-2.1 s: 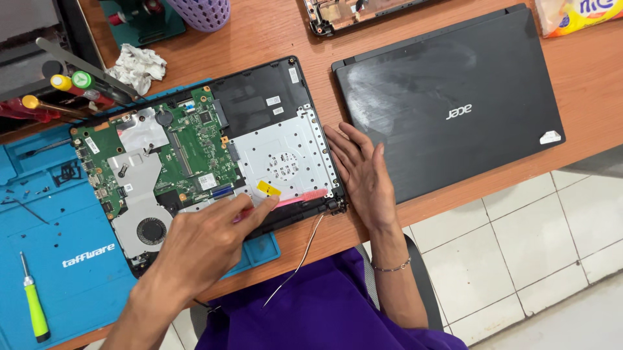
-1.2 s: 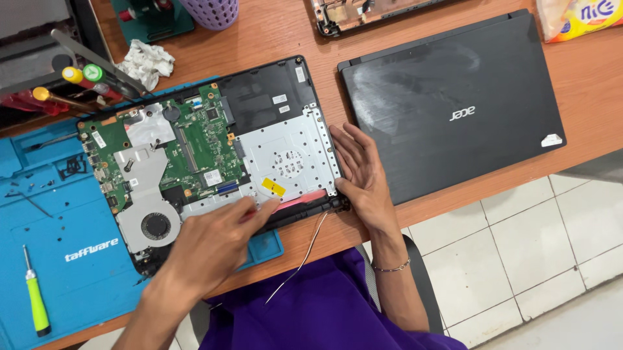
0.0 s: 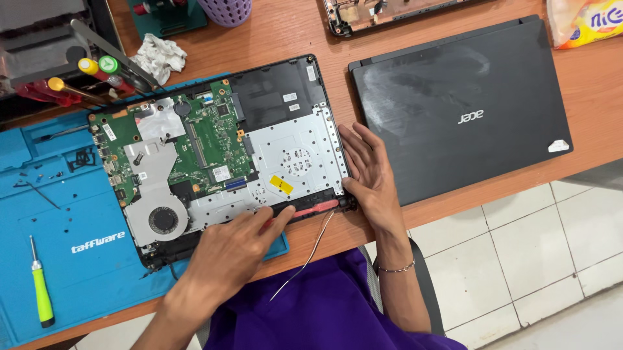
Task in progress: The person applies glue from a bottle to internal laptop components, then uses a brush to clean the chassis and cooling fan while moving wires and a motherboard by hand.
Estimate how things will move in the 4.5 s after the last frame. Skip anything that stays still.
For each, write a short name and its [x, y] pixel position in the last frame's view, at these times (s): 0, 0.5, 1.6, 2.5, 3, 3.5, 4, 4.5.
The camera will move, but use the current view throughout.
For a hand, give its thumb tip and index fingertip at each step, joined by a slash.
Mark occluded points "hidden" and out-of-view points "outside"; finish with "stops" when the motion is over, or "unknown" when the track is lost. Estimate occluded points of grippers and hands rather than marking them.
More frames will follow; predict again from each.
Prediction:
pink toothbrush: [301, 213] [293, 215] [285, 217] [271, 223] [275, 224] [278, 219] [277, 211] [276, 211]
left hand: [264, 237]/[286, 207] [250, 243]/[279, 209] [243, 246]/[270, 212] [227, 260]/[258, 216] [234, 260]/[258, 221] [233, 251]/[263, 214] [226, 238]/[262, 208] [227, 237]/[262, 206]

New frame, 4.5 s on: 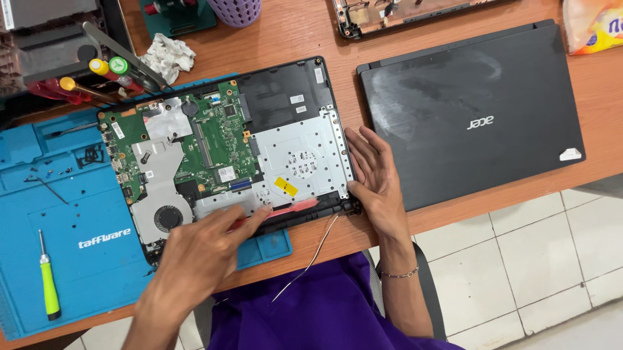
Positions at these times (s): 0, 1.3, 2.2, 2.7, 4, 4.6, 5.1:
pink toothbrush: [279, 211] [258, 214] [274, 218] [268, 231] [278, 231] [255, 227] [254, 230]
left hand: [230, 235]/[265, 205] [209, 245]/[244, 207] [222, 248]/[260, 215] [218, 264]/[255, 226] [228, 258]/[262, 227] [209, 260]/[242, 221] [203, 256]/[238, 227]

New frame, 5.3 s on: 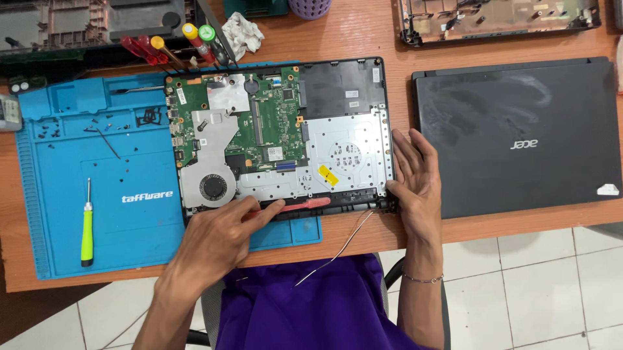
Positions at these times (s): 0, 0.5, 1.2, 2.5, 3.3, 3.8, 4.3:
pink toothbrush: [292, 207] [277, 220] [268, 216] [281, 221] [290, 215] [274, 222] [270, 232]
left hand: [243, 226]/[280, 201] [230, 243]/[265, 214] [215, 247]/[255, 209] [231, 245]/[271, 210] [235, 236]/[278, 207] [224, 244]/[262, 213] [216, 257]/[256, 222]

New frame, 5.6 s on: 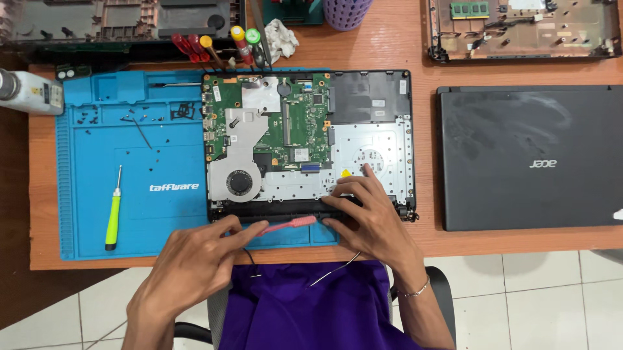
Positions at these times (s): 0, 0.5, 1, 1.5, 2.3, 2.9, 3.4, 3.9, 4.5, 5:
pink toothbrush: [278, 227] [278, 223] [285, 221] [270, 218] [279, 214] [254, 246] [257, 233] [269, 242] [252, 247] [250, 239]
left hand: [230, 254]/[265, 220] [235, 251]/[266, 218] [236, 244]/[274, 212] [223, 242]/[256, 214] [239, 242]/[266, 208] [211, 276]/[240, 242] [218, 280]/[240, 233] [251, 289]/[257, 242] [231, 293]/[239, 247] [231, 278]/[237, 243]
right hand: [327, 223]/[323, 201] [326, 223]/[323, 201] [326, 223]/[322, 201] [324, 224]/[323, 201] [317, 225]/[316, 201] [314, 224]/[312, 201] [315, 221]/[311, 200] [298, 224]/[288, 198] stops

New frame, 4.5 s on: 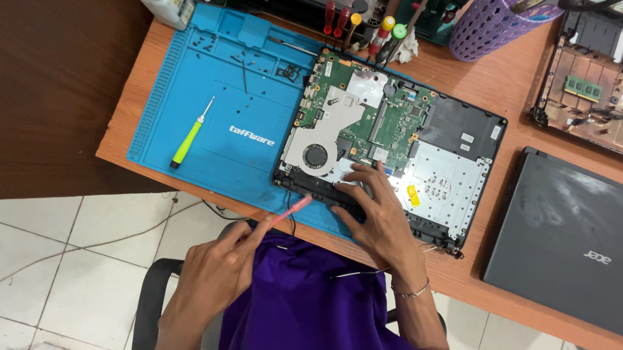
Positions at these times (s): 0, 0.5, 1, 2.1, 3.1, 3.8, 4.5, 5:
pink toothbrush: [281, 217] [286, 209] [282, 201] [288, 222] [298, 225] [298, 229] [284, 218] [280, 207]
left hand: [246, 250]/[271, 212] [254, 236]/[273, 207] [237, 228]/[265, 197] [240, 251]/[278, 210] [276, 264]/[286, 232] [268, 272]/[287, 226] [263, 264]/[271, 223] [252, 252]/[267, 208]

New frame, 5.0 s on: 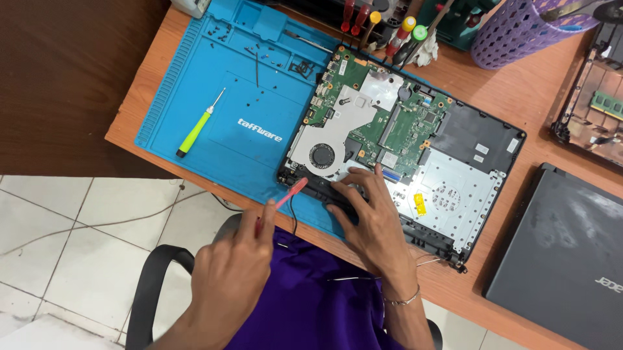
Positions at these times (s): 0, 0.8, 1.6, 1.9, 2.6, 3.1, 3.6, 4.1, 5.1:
pink toothbrush: [280, 202] [279, 184] [280, 168] [285, 167] [281, 173] [282, 173] [278, 176] [297, 168] [291, 185]
left hand: [249, 245]/[267, 202] [240, 205]/[265, 178] [223, 165]/[265, 155] [231, 161]/[275, 150] [222, 171]/[272, 157] [226, 173]/[271, 161] [215, 187]/[265, 161] [241, 170]/[284, 158] [234, 186]/[281, 173]

